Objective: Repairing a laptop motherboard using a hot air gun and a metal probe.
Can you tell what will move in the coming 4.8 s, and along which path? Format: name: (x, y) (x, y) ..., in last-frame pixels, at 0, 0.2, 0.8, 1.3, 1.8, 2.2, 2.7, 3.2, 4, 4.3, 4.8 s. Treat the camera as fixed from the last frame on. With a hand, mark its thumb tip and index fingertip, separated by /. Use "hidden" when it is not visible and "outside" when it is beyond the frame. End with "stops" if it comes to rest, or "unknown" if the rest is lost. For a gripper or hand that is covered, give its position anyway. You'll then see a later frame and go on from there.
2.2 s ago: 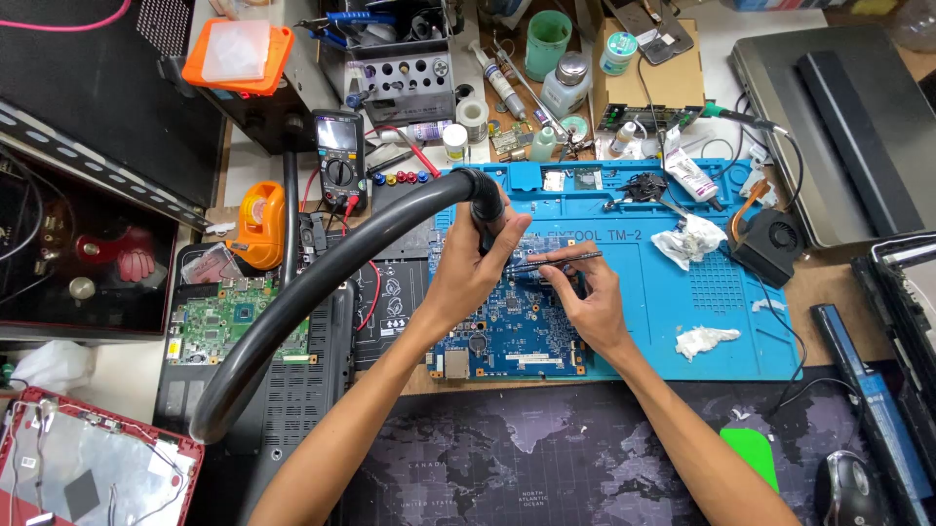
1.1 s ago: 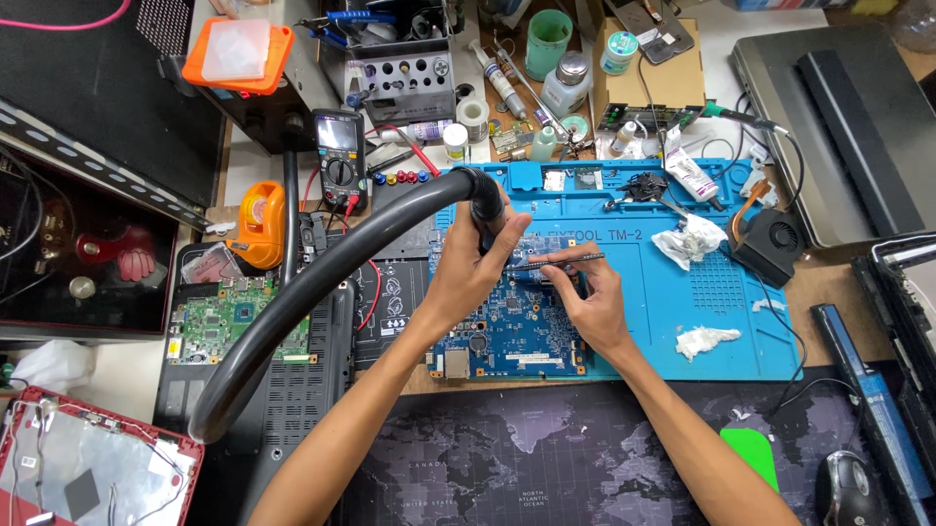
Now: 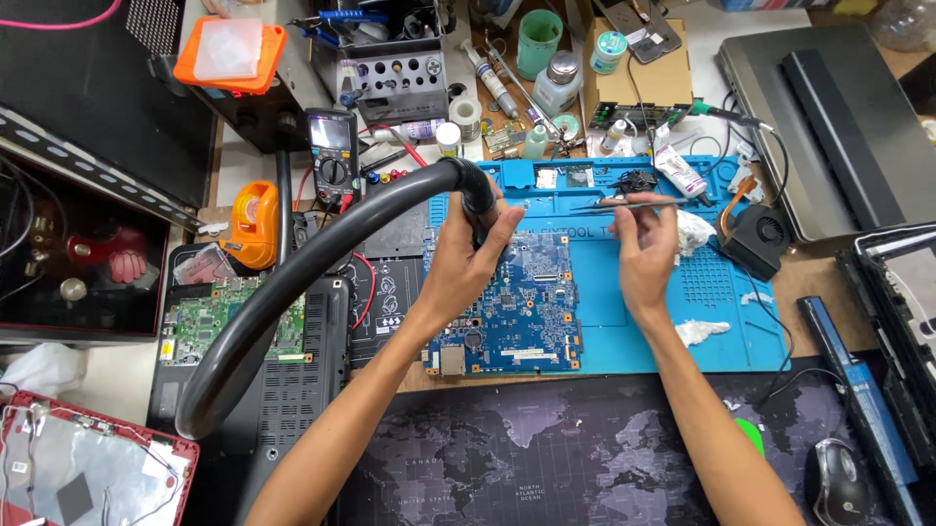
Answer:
black hot air gun with hose: (478, 199) (496, 179) (547, 128) (526, 137) (479, 178) (462, 199) (480, 197) stops
thin metal tweezer probe: (629, 206) (612, 190) (612, 186) (604, 189) (598, 207) (557, 245) stops
left hand: (517, 214)/(507, 199) (533, 186)/(522, 174) (582, 133)/(568, 108) (567, 133)/(556, 112) (512, 167)/(499, 157) (497, 197)/(485, 188) (514, 207)/(504, 196) stops
right hand: (623, 208)/(628, 200) (604, 192)/(609, 186) (596, 190)/(599, 185) (594, 191)/(596, 186) (583, 209)/(584, 206) (547, 250)/(549, 244) (545, 251)/(546, 248) stops

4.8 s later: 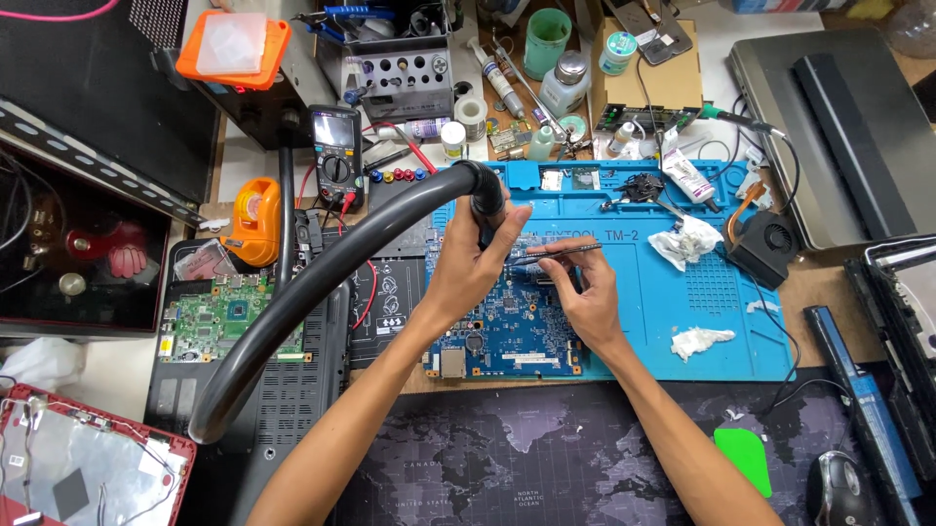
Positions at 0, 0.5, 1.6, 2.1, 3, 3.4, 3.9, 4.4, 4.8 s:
right hand: (542, 257)/(544, 252) (558, 250)/(561, 245) (563, 248)/(568, 242) (564, 247)/(569, 241) (567, 247)/(570, 241) (566, 246)/(571, 241) (559, 249)/(563, 244) stops

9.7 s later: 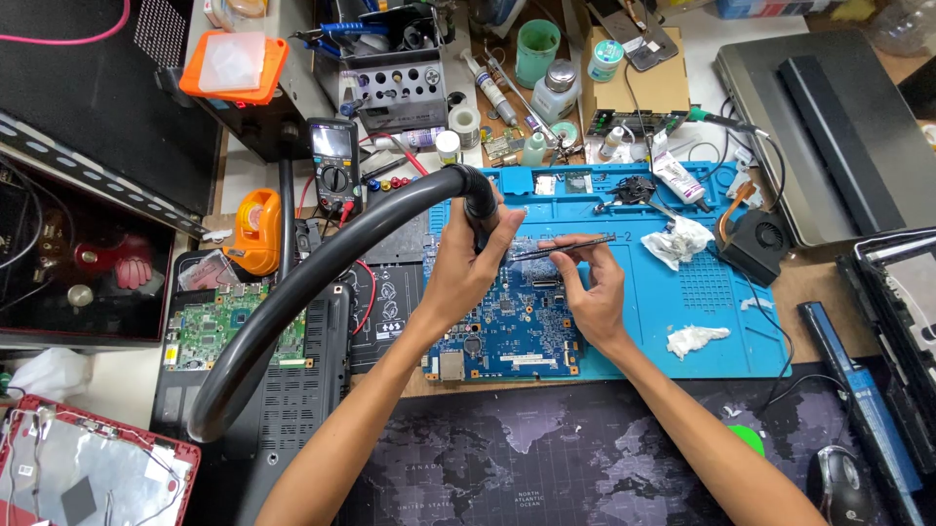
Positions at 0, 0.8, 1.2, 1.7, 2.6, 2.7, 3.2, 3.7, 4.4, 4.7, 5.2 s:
right hand: (555, 252)/(553, 245) (538, 263)/(540, 255) (536, 264)/(536, 257) (534, 265)/(535, 257) (535, 265)/(534, 259) (535, 264)/(534, 258) (536, 263)/(537, 256) stops

